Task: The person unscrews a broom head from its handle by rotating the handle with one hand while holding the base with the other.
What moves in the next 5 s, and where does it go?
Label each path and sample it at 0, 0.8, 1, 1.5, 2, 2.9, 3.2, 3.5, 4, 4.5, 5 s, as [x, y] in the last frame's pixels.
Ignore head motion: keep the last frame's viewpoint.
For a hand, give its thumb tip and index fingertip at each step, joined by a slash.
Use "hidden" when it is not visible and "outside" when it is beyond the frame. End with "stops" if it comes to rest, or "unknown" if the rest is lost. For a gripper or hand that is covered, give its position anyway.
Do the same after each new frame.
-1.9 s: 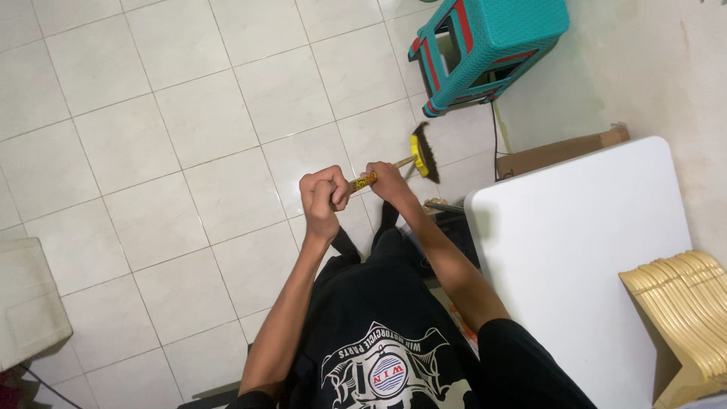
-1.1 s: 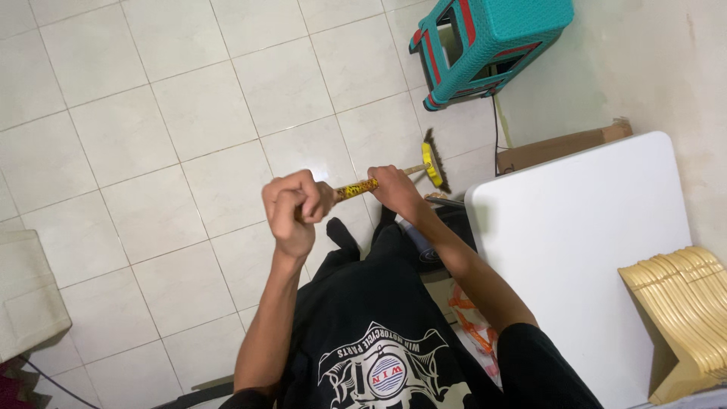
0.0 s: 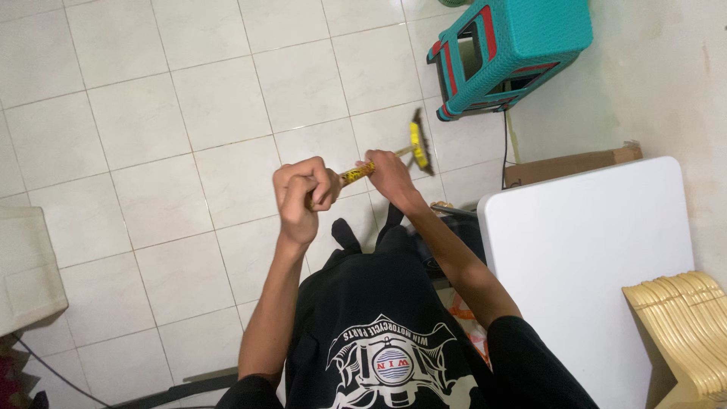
broom with yellow head and dark bristles: [373, 167] [439, 149] [424, 148] [421, 142] [417, 135] [395, 140] [388, 142] [381, 144] [413, 134] [393, 102] [357, 121]
left hand: [311, 179]/[313, 199] [411, 132]/[406, 154] [403, 124]/[397, 149] [400, 135]/[392, 159] [391, 134]/[388, 157] [411, 150]/[401, 172] [372, 173]/[369, 198] [371, 177]/[371, 200] [367, 143]/[366, 163] [359, 83]/[357, 109] [349, 11]/[346, 42]
right hand: [357, 163]/[370, 173] [412, 160]/[408, 157] [398, 158]/[398, 157] [370, 155]/[370, 150] [405, 153]/[400, 147] [389, 171]/[387, 162] [377, 172]/[375, 168] [384, 168]/[383, 166] [390, 145]/[389, 139] [378, 127]/[373, 128] [342, 108]/[343, 110]

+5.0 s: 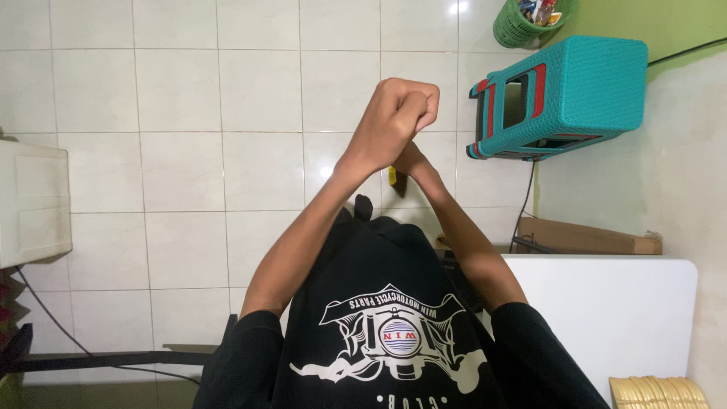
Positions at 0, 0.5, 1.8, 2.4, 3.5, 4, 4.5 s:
broom with yellow head and dark bristles: [395, 176] [419, 137] [322, 141] [310, 119] [281, 155] [250, 140] [292, 75]
left hand: [420, 105]/[408, 129] [421, 71]/[416, 102] [313, 44]/[302, 70] [253, 42]/[245, 64] [279, 83]/[260, 101] [202, 54]/[197, 78] [225, 79]/[219, 95]
right hand: [381, 146]/[381, 147] [403, 144]/[417, 151] [332, 120]/[333, 103] [331, 134]/[340, 143] [317, 136]/[337, 116] [295, 112]/[308, 97] [320, 123]/[323, 121]

